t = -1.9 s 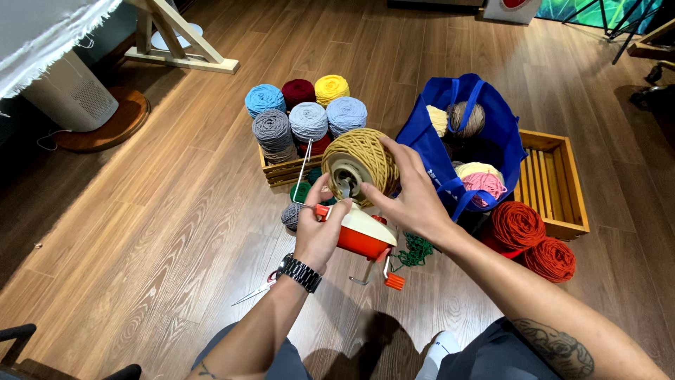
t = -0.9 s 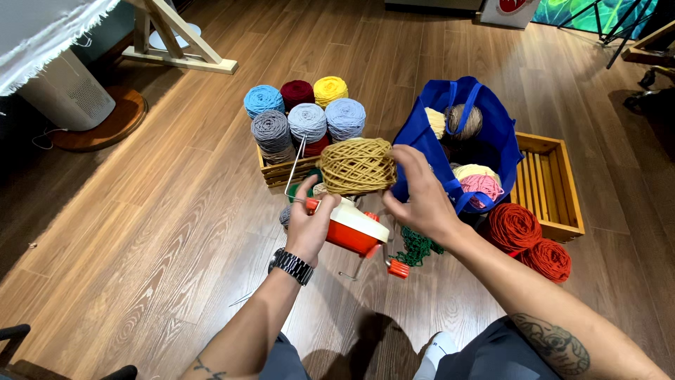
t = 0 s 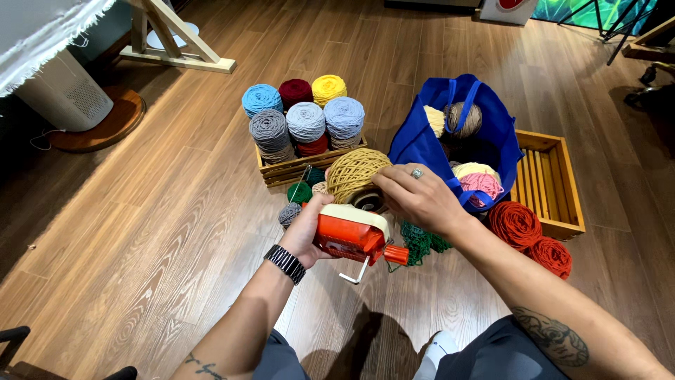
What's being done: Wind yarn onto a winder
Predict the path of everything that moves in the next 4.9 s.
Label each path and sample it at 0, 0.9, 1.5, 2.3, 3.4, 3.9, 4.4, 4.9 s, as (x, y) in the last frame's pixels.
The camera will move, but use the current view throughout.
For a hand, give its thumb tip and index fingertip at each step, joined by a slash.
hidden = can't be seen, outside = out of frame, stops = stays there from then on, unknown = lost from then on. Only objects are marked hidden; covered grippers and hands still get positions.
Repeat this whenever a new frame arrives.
red and cream yarn winder: (349, 231) (347, 235) (346, 238) (347, 240) (352, 235) (338, 210) (342, 206) (344, 208)
mustard yellow yarn cake: (358, 174) (360, 177) (359, 179) (359, 175) (365, 168) (348, 128) (347, 119) (351, 119)
left hand: (338, 195)/(334, 208) (341, 202)/(332, 208) (345, 208)/(332, 202) (347, 214)/(350, 202) (346, 207)/(347, 187) (307, 183)/(318, 169) (309, 180)/(322, 159) (311, 183)/(324, 161)
right hand: (383, 187)/(375, 179) (393, 191)/(387, 159) (387, 197)/(375, 173) (360, 198)/(359, 196) (370, 185)/(370, 177) (369, 183)/(380, 178) (365, 175)/(364, 176) (370, 178)/(370, 176)

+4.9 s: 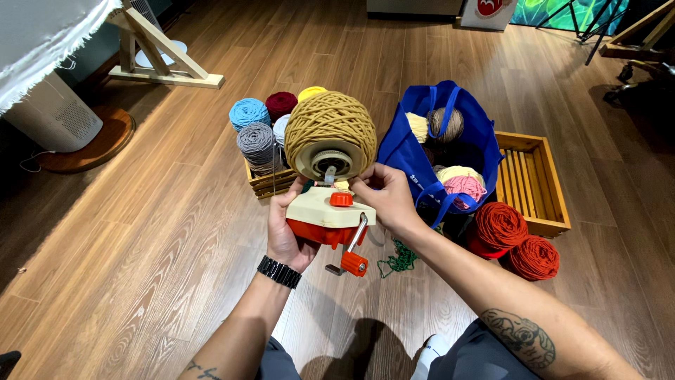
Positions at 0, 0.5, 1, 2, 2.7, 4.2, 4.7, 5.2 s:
red and cream yarn winder: (328, 215) (332, 219) (334, 219) (339, 218) (335, 218) (337, 244) (339, 242) (344, 246)
mustard yellow yarn cake: (331, 129) (337, 131) (338, 134) (338, 146) (334, 147) (367, 165) (367, 168) (371, 172)
left hand: (294, 192)/(308, 170) (297, 195)/(309, 173) (301, 196)/(314, 176) (311, 196)/(317, 184) (308, 199)/(315, 187) (316, 211)/(333, 193) (319, 210)/(332, 197) (325, 214)/(340, 204)
right hand: (353, 185)/(352, 183) (339, 184)/(340, 191) (346, 184)/(344, 186) (366, 170)/(377, 171) (373, 172)/(373, 166) (394, 204)/(387, 124) (394, 201)/(390, 123) (384, 200)/(385, 134)

